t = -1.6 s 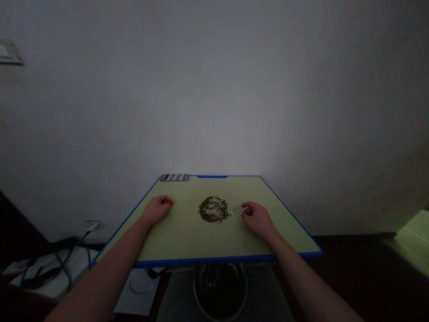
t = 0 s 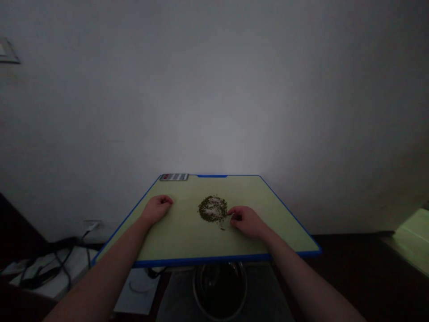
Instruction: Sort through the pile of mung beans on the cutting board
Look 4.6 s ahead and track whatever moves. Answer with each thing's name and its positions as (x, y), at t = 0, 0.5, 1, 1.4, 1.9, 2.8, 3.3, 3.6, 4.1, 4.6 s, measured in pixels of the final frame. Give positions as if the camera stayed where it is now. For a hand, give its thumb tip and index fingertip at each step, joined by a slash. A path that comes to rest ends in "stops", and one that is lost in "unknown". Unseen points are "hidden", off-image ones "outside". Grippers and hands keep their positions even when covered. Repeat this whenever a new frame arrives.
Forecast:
clear plastic scraper: (227, 221) (222, 241) (222, 238) (213, 241) (241, 224) (226, 222) (231, 215) (231, 216) (231, 218) (222, 229)
right hand: (235, 222)/(228, 215) (234, 240)/(225, 234) (233, 238)/(225, 229) (223, 239)/(215, 232) (248, 227)/(244, 217) (234, 224)/(225, 216) (236, 215)/(229, 210) (238, 214)/(231, 211) (238, 217)/(230, 213) (231, 229)/(224, 224)

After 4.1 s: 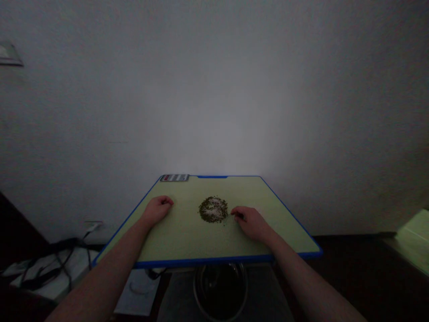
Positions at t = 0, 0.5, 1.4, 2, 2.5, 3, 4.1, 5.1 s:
clear plastic scraper: (231, 218) (223, 229) (225, 245) (235, 207) (233, 212) (234, 213) (233, 196) (232, 206)
right hand: (239, 217)/(231, 213) (232, 230)/(224, 225) (236, 244)/(226, 238) (241, 210)/(236, 201) (240, 214)/(234, 207) (241, 214)/(235, 208) (241, 194)/(234, 192) (238, 204)/(231, 201)

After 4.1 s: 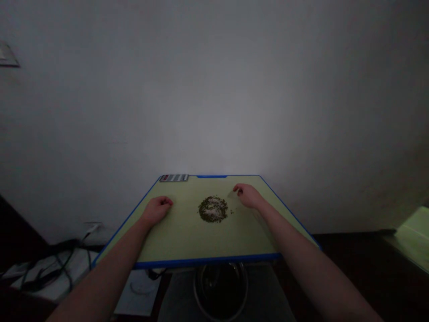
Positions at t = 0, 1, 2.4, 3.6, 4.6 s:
clear plastic scraper: (233, 195) (231, 206) (234, 215) (236, 220) (233, 217)
right hand: (240, 193)/(233, 191) (238, 204)/(231, 201) (243, 212)/(234, 210) (245, 217)/(238, 213) (242, 216)/(235, 211)

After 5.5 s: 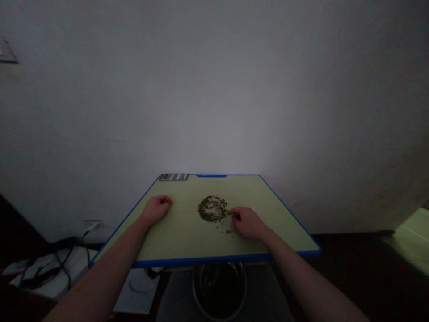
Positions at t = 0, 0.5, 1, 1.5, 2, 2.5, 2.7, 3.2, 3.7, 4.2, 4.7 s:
clear plastic scraper: (227, 220) (218, 232) (233, 229) (214, 231) (209, 243) (216, 246) (219, 248) (238, 216) (232, 215) (225, 223) (243, 217)
right hand: (235, 218)/(228, 214) (226, 226)/(216, 224) (243, 229)/(236, 221) (224, 231)/(215, 225) (217, 238)/(207, 236) (226, 243)/(216, 240) (230, 246)/(220, 241) (244, 217)/(242, 213) (238, 215)/(236, 211) (233, 222)/(230, 216) (249, 217)/(246, 212)

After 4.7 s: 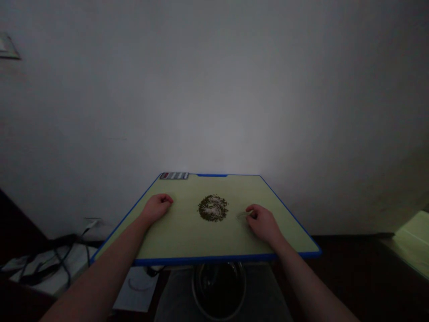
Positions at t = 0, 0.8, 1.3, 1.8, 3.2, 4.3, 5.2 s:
clear plastic scraper: (243, 216) (239, 214) (247, 215) (233, 207) (226, 197) (225, 193) (233, 208)
right hand: (249, 216)/(246, 212) (245, 215)/(242, 211) (253, 213)/(249, 211) (238, 207)/(235, 203) (233, 198)/(227, 194) (231, 192)/(227, 187) (241, 211)/(235, 204)

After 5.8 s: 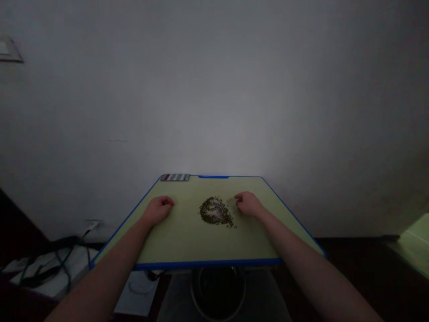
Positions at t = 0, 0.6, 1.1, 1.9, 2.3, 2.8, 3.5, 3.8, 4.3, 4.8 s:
clear plastic scraper: (233, 202) (239, 222) (247, 232) (244, 235) (241, 233) (239, 230) (237, 228) (238, 231) (238, 230) (230, 230)
right hand: (239, 203)/(234, 198) (249, 227)/(241, 217) (258, 233)/(250, 226) (256, 235)/(246, 228) (252, 234)/(243, 226) (251, 231)/(240, 226) (248, 230)/(237, 224) (249, 232)/(238, 227) (248, 231)/(237, 226) (241, 232)/(229, 228)

